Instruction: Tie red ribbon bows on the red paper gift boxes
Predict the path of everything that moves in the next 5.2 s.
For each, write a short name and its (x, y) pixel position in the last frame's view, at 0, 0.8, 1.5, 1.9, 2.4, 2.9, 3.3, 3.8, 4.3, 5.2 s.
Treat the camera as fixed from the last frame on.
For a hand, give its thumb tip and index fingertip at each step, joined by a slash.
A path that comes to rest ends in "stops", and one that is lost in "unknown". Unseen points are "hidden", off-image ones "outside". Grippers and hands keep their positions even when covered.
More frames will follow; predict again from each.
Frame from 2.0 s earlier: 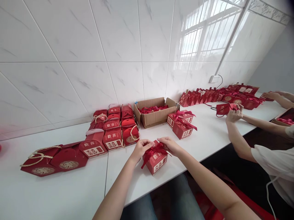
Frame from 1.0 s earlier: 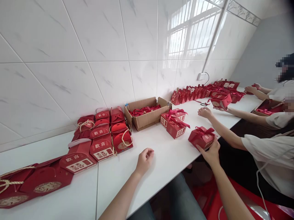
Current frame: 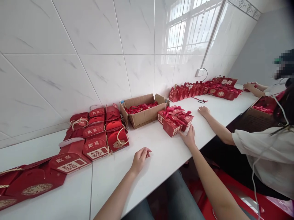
red gift box with gold rope handle: (7, 193) (7, 193) (7, 193) (7, 193) (7, 193) (7, 193) outside outside outside outside
red gift box with slotted flaps: (38, 182) (38, 182) (38, 182) (38, 182) (38, 182) (42, 177) (39, 182) (37, 196) (70, 205) (68, 205)
left hand: (147, 148)/(151, 153) (148, 150)/(152, 155) (149, 151)/(152, 156) (150, 151)/(152, 156) (150, 151)/(153, 156) (53, 171)/(37, 170) (47, 166)/(26, 167) (36, 182)/(18, 182) (75, 189)/(49, 189) (64, 189)/(47, 193)
right hand: (177, 131)/(191, 124) (168, 132)/(181, 123) (170, 131)/(182, 122) (170, 132)/(183, 122) (173, 141)/(189, 130) (177, 140)/(190, 132) (179, 140)/(190, 132) (180, 139)/(191, 131) (181, 139)/(184, 136) unknown

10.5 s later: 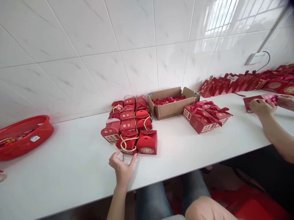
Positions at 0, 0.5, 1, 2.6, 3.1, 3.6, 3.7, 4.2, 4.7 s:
red gift box with slotted flaps: (147, 142) (147, 142) (151, 143) (164, 140) stops
red satin ribbon: hidden hidden hidden hidden hidden hidden hidden (157, 102) (160, 95)
left hand: (135, 155)/(120, 150) (138, 155)/(136, 152) (146, 169)/(144, 155) unknown
right hand: outside/(283, 182) (159, 157)/(166, 141) (153, 153)/(157, 134) (179, 146)/(179, 143) (179, 146)/(179, 143) (179, 146)/(180, 143) (181, 144)/(181, 142) (158, 101)/(159, 100) (161, 95)/(158, 91)

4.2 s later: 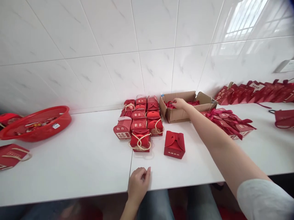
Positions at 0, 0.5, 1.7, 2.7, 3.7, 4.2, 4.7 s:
red satin ribbon: (170, 105) (175, 98) (155, 179) (157, 172) (192, 173) (203, 179) (203, 165)
left hand: (149, 171)/(144, 182) (149, 171)/(145, 182) (144, 167)/(152, 164) (154, 153)/(161, 149) (191, 187)/(196, 197) (174, 147)/(175, 140) (177, 146)/(183, 141)
right hand: (172, 104)/(173, 103) (176, 97)/(174, 93) (166, 191)/(168, 192) outside/(178, 209) (197, 168)/(196, 169) (204, 152)/(206, 161) (198, 150)/(200, 159)

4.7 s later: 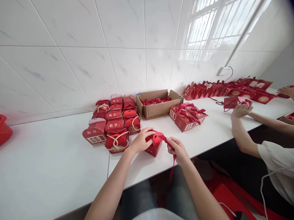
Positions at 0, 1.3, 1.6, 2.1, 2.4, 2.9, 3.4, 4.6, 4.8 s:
red satin ribbon: (172, 150) (171, 156) (172, 156) (173, 153) (166, 143) (172, 156) (168, 145) (165, 151) (163, 145)
left hand: (152, 140)/(157, 134) (158, 139)/(161, 141) (158, 139)/(159, 142) (154, 139)/(160, 141) (157, 139)/(161, 140) (153, 139)/(160, 140) (156, 140)/(160, 139) (153, 129)/(155, 131) (154, 138)/(155, 134)
right hand: (167, 139)/(170, 146) (161, 141)/(163, 147) (162, 141)/(164, 148) (166, 137)/(170, 144) (163, 139)/(166, 146) (162, 136)/(163, 144) (160, 135)/(162, 141) (159, 134)/(158, 136) (164, 128)/(163, 131)

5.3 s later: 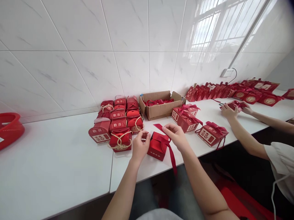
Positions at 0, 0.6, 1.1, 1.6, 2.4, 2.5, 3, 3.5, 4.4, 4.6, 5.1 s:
red gift box with slotted flaps: (158, 147) (157, 148) (157, 147) (160, 146) (160, 146) (160, 146) (160, 145) (159, 144) (145, 145) stops
red satin ribbon: (169, 145) (167, 150) (167, 150) (158, 140) (148, 135) (148, 136) (149, 136) (151, 137) (144, 137) (144, 137) (152, 136)
left hand: (150, 135)/(149, 135) (147, 134)/(147, 133) (148, 134)/(149, 135) (136, 111)/(135, 111) (117, 122)/(118, 122) (117, 123)/(118, 122) (117, 120)/(117, 119) (117, 120)/(118, 118) (116, 119)/(116, 118) (113, 118)/(113, 117) (118, 109)/(118, 109)
right hand: (163, 128)/(164, 132) (154, 136)/(154, 140) (154, 135)/(155, 138) (165, 162)/(165, 169) (176, 149)/(171, 149) (175, 149)/(172, 150) (174, 151)/(170, 155) (178, 143)/(176, 143) (162, 141)/(158, 140) (171, 133)/(169, 133) (182, 120)/(184, 123)

